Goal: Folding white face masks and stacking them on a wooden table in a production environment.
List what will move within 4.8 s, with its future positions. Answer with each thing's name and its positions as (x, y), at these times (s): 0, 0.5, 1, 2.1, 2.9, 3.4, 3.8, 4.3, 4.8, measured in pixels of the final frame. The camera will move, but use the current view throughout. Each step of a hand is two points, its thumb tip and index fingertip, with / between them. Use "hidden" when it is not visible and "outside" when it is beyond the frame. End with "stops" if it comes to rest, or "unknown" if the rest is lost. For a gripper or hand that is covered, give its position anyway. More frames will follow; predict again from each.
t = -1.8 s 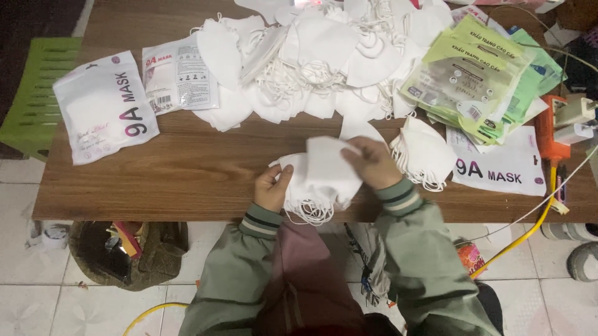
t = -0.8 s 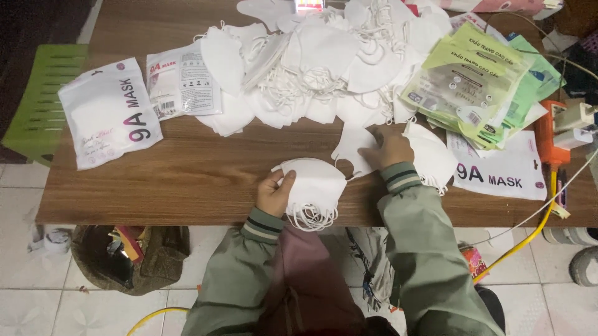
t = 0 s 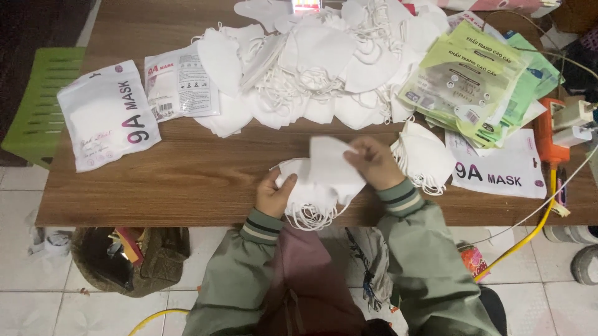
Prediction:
stack of white masks: (306, 193) (311, 191) (311, 194) (324, 170) (324, 161) stops
stack of white masks: (425, 157) (425, 157) (425, 157) (386, 168) (393, 174) (392, 175) (393, 175) (393, 181) (393, 181)
stack of white masks: hidden hidden hidden hidden (304, 188) (305, 191) (303, 190) (305, 190) (315, 208)
white face mask: (335, 166) (316, 183) hidden hidden hidden hidden hidden hidden hidden
white face mask: hidden hidden hidden hidden hidden hidden hidden (397, 165) (327, 205)
left hand: (295, 176)/(293, 166) (291, 176)/(278, 156) (298, 173)/(295, 173) (305, 156)/(302, 156) (274, 175)/(277, 164) (275, 180)/(281, 170) (271, 181)/(277, 172) (270, 191)/(278, 189) (288, 200)/(296, 198)
right hand: (341, 153)/(345, 146) (324, 167)/(324, 164) (320, 170)/(319, 166) (381, 166)/(397, 142) (389, 163)/(408, 145) (388, 166)/(405, 153) (388, 166)/(405, 152) (412, 151)/(423, 149) (339, 185)/(345, 181)

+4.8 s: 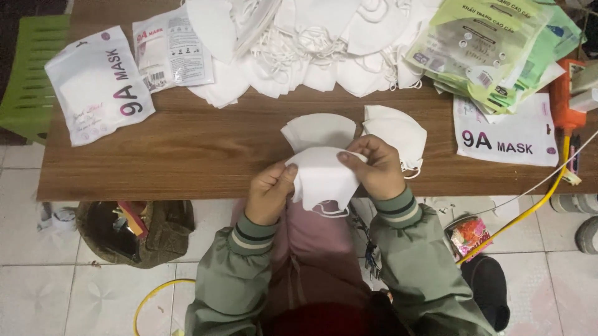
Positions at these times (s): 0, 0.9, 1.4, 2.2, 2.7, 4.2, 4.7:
stack of white masks: (320, 132) (315, 146) (389, 133) hidden hidden hidden hidden
stack of white masks: (316, 179) (253, 158) (274, 162) (290, 166) (296, 170) (308, 172) (304, 169)
white face mask: hidden hidden hidden (394, 123) (334, 164) hidden hidden
white face mask: hidden hidden hidden hidden hidden (389, 124) (357, 155)
left hand: (287, 171)/(296, 169) (225, 163)/(227, 152) (246, 160)/(251, 150) (262, 167)/(267, 158) (280, 163)/(285, 161) (288, 158)/(294, 153) (285, 155)/(292, 150)
right hand: (340, 154)/(346, 150) (313, 150)/(327, 109) (389, 135)/(411, 105) (406, 122)/(416, 112) (342, 153)/(345, 147) (395, 127)/(412, 108) (368, 136)/(378, 125)

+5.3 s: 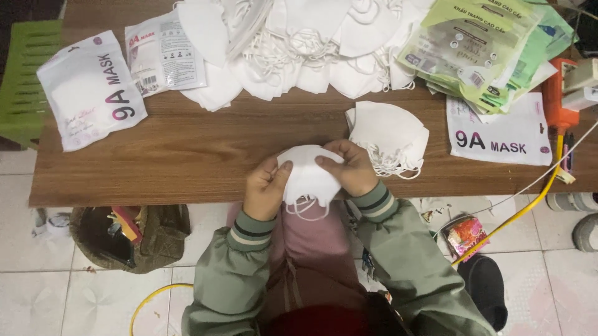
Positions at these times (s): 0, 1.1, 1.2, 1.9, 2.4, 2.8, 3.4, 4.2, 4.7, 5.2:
stack of white masks: (308, 176) (293, 168) (291, 170) (306, 176) (304, 177) (301, 175) (306, 175) (303, 175) (296, 174) (303, 176)
white face mask: hidden (347, 149) (328, 163) hidden hidden hidden hidden hidden hidden hidden
white face mask: hidden hidden hidden hidden (377, 127) (320, 166) hidden hidden hidden hidden
white face mask: hidden hidden hidden hidden hidden hidden hidden (380, 127) (325, 163) (308, 174)
left hand: (287, 162)/(294, 160) (281, 160)/(282, 149) (282, 158)/(283, 149) (278, 158)/(284, 157) (279, 159)/(283, 156) (279, 156)/(285, 156) (282, 157)/(287, 154) (281, 156)/(285, 154) (281, 154)/(286, 151) (281, 158)/(286, 157)
right hand: (317, 157)/(323, 151) (357, 138)/(361, 130) (340, 149)/(341, 143) (381, 131)/(401, 108) (385, 121)/(392, 114) (334, 152)/(337, 145) (326, 151)/(329, 144) (390, 127)/(403, 120) (336, 148)/(339, 139) (318, 159)/(323, 149)

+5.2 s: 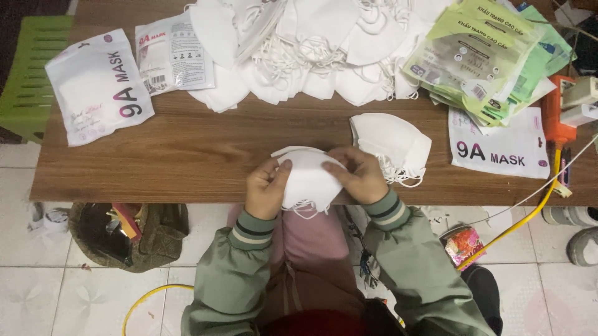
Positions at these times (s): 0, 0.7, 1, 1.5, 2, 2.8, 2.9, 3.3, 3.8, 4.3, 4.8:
stack of white masks: (307, 179) (307, 177) (307, 176) (309, 179) (306, 175) (321, 188) (320, 189) (314, 167) (309, 164) (318, 163) (318, 165)
white face mask: hidden (379, 134) (376, 134) (314, 180) hidden hidden hidden hidden hidden hidden hidden
white face mask: hidden hidden hidden hidden hidden hidden hidden (380, 141) (349, 153) hidden hidden
left hand: (286, 161)/(291, 160) (280, 162)/(285, 160) (280, 160)/(284, 157) (287, 163)/(289, 159) (284, 158)/(284, 154) (303, 178)/(307, 170) (302, 177)/(308, 169) (299, 172)/(302, 154) (305, 157)/(304, 151) stops
right hand: (323, 163)/(328, 153) (386, 137)/(394, 117) (392, 129)/(397, 123) (324, 164)/(327, 160) (384, 137)/(404, 121) (384, 145)/(400, 115) (384, 145)/(399, 125) (392, 140)/(399, 125) (371, 139)/(376, 134) (378, 128)/(384, 122) (380, 147)/(408, 125)

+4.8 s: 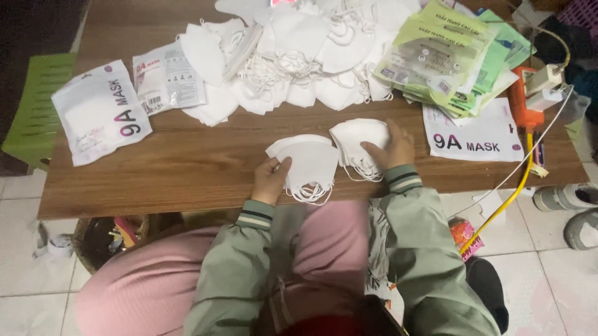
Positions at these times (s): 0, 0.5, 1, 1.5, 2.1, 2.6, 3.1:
stack of white masks: (307, 165) (310, 164) (305, 143) (304, 130) (299, 123) (298, 122) (292, 126)
white face mask: hidden hidden (356, 125) (351, 105) (307, 107) hidden hidden
left hand: (294, 159)/(292, 156) (295, 153)/(289, 153) (306, 121)/(299, 125) (296, 110)/(285, 113) (281, 99)/(279, 105) (280, 103)/(279, 110) (284, 105)/(278, 110)
right hand: (363, 143)/(387, 121) (369, 137)/(397, 120) (358, 128)/(372, 112) (370, 88)/(372, 84) (331, 93)/(333, 92) (334, 101)/(333, 93) (345, 126)/(349, 109)

